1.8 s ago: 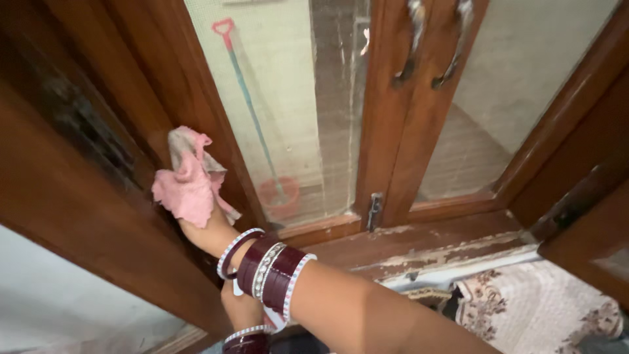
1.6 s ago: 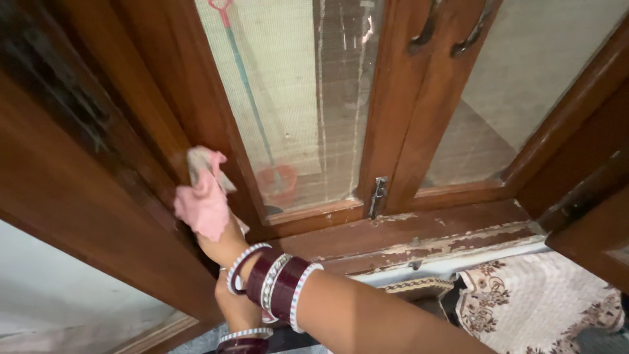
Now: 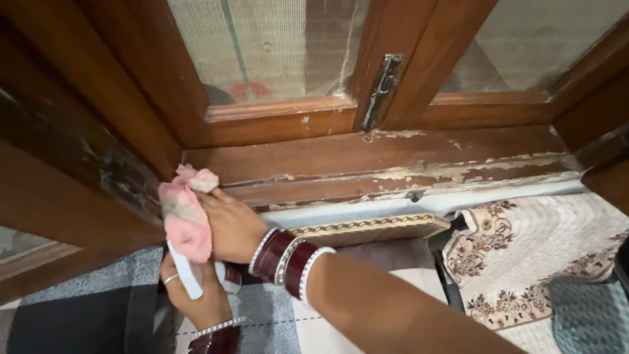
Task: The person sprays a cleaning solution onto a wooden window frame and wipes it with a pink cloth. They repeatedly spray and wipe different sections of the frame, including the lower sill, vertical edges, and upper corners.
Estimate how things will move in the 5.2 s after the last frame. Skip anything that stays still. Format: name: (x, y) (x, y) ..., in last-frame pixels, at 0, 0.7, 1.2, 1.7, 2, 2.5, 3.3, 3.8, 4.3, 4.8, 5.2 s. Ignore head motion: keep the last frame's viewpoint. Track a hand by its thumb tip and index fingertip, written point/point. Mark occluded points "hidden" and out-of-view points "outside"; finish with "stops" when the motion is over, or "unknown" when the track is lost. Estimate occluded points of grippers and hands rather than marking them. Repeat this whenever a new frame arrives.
pink cloth: (187, 211) (275, 172) (213, 173) (338, 161) (276, 163) (233, 188) (114, 134) (197, 211) (231, 200) (261, 149) (263, 165)
white spray bottle with red label: (210, 273) (223, 272) (224, 277) (224, 276) (230, 274) (226, 279) (226, 289) (230, 284) (227, 281) (227, 277) (235, 272)
left hand: (207, 252)/(183, 244) (231, 260)/(211, 242) (234, 263)/(213, 246) (234, 262)/(216, 245) (240, 261)/(219, 245) (237, 266)/(216, 248) (241, 267)/(223, 245) (239, 266)/(219, 249) (236, 266)/(216, 252) (235, 263)/(214, 245) (241, 264)/(220, 246)
right hand: (187, 244)/(176, 200) (272, 197)/(273, 181) (211, 194)/(212, 170) (331, 177)/(328, 157) (275, 188)/(276, 174) (206, 217)/(206, 209) (140, 175)/(136, 157) (208, 226)/(201, 222) (238, 212)/(231, 198) (271, 179)/(277, 177) (218, 198)/(206, 161)

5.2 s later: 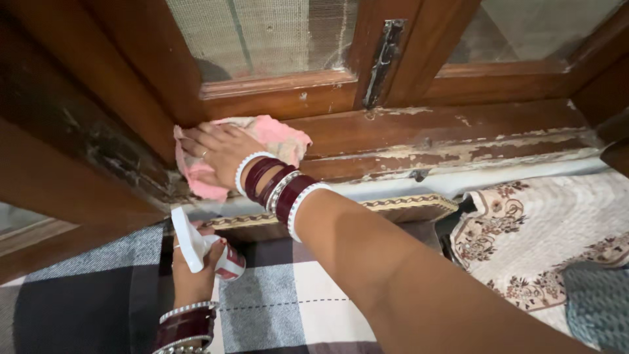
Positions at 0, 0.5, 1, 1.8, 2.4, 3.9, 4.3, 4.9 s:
pink cloth: (246, 146) (359, 145) (361, 145) (367, 145) (365, 144) (366, 144) (364, 144) (362, 149)
white spray bottle with red label: (216, 254) (239, 259) (278, 243) (282, 240) (268, 236) (221, 260) (197, 267) (201, 257)
left hand: (223, 246)/(201, 228) (240, 223)/(233, 205) (287, 187)/(278, 179) (292, 189)/(286, 196) (284, 204)/(275, 203) (208, 210)/(204, 218) (176, 219)/(172, 230) (180, 209)/(166, 204)
right hand: (198, 178)/(187, 141) (317, 163)/(313, 124) (327, 160)/(326, 122) (329, 163)/(330, 119) (330, 161)/(330, 120) (329, 157)/(328, 119) (326, 156)/(326, 119) (328, 154)/(325, 123)

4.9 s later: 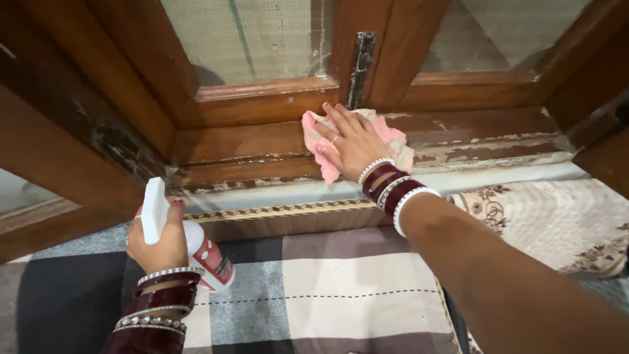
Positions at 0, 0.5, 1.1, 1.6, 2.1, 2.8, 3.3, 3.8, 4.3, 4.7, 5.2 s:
pink cloth: (354, 144) (254, 152) (291, 128) (330, 127) (305, 139) (379, 131) (495, 105) (470, 121) (536, 103) (540, 108) (458, 152)
white spray bottle with red label: (199, 248) (212, 239) (185, 202) (230, 211) (242, 225) (322, 192) (357, 184) (363, 182) (365, 181) (363, 177) (356, 181)
left hand: (178, 202)/(166, 198) (190, 200)/(188, 198) (194, 152)/(191, 139) (238, 162)/(240, 147) (240, 175)/(235, 161) (344, 129)/(344, 115) (388, 117)/(390, 109) (394, 123)/(396, 112) (398, 119)/(399, 112) (394, 120)/(396, 118) (389, 125)/(385, 114)
right hand: (321, 149)/(318, 119) (206, 174)/(204, 145) (268, 151)/(250, 117) (305, 151)/(290, 121) (249, 171)/(243, 130) (350, 152)/(348, 117) (473, 114)/(478, 92) (430, 109)/(470, 90) (511, 104)/(524, 80) (523, 98)/(541, 82) (439, 169)/(442, 146)

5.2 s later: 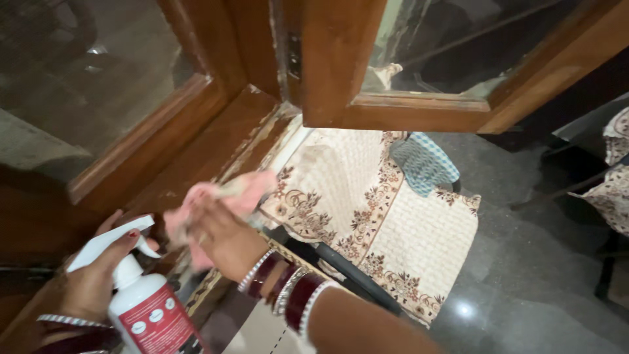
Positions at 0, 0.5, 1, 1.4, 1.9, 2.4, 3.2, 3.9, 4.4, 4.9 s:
pink cloth: (214, 208) (282, 123) (264, 116) (260, 112) (274, 149) (262, 95) (207, 202) (227, 179) (171, 220) (101, 298)
white spray bottle with red label: (147, 310) (143, 313) (139, 309) (139, 309) (154, 316) (148, 317) (157, 318) (155, 328) outside outside
left hand: (131, 235)/(128, 215) (132, 233)/(132, 215) (128, 236)/(128, 217) (128, 237)/(134, 220) (135, 234)/(131, 215) (128, 241)/(125, 220) (138, 241)/(138, 221) (136, 244)/(133, 224) (36, 334)/(63, 311) outside
right hand: (211, 238)/(196, 216) (279, 141)/(282, 123) (257, 116)/(252, 102) (255, 128)/(256, 116) (252, 180)/(257, 170) (259, 123)/(261, 100) (231, 223)/(228, 199) (245, 166)/(255, 155) (161, 248)/(180, 225) (91, 352)/(107, 317)

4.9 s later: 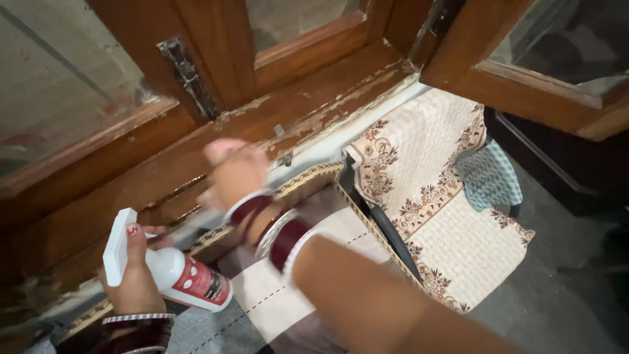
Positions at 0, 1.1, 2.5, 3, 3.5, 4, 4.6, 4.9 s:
pink cloth: (228, 159) (105, 208) (369, 60) (388, 35) (397, 21) (389, 45) outside hidden
white spray bottle with red label: (175, 273) (114, 311) (338, 142) (343, 125) (329, 92) (337, 112) outside hidden
left hand: (136, 225)/(142, 217) (65, 274)/(86, 266) (348, 65)/(346, 73) (357, 53)/(359, 61) (361, 34)/(366, 51) (354, 28)/(361, 43) outside unknown
right hand: (211, 196)/(226, 177) (99, 240)/(80, 209) (367, 74)/(374, 44) (368, 43)/(391, 13) (372, 25)/outside (380, 68)/(399, 47) outside unknown

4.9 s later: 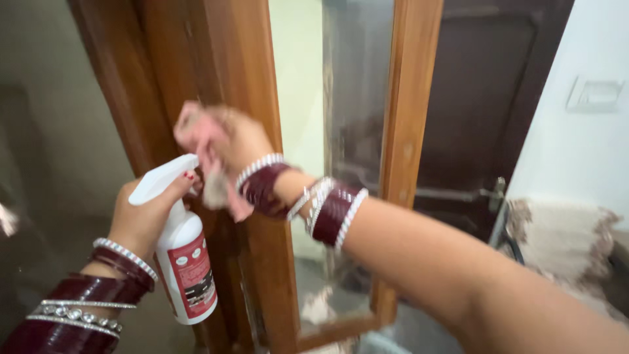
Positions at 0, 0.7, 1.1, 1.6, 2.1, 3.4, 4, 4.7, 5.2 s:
pink cloth: (208, 152) outside (222, 13) (207, 93) outside outside outside (201, 102) outside
white spray bottle with red label: (183, 251) (168, 142) (127, 130) (128, 110) (143, 138) (150, 172) (173, 175) (167, 208) (192, 211)
left hand: (184, 183)/(189, 176) (148, 22)/(145, 23) outside outside outside (103, 37)/(116, 45) (124, 57)/(133, 60) (142, 104)/(148, 107) (159, 117)/(166, 114)
right hand: (216, 138)/(212, 116) outside (188, 66)/(166, 8) (200, 128)/(184, 100) outside outside (153, 15)/outside (211, 136)/(184, 106) (186, 38)/(177, 5)

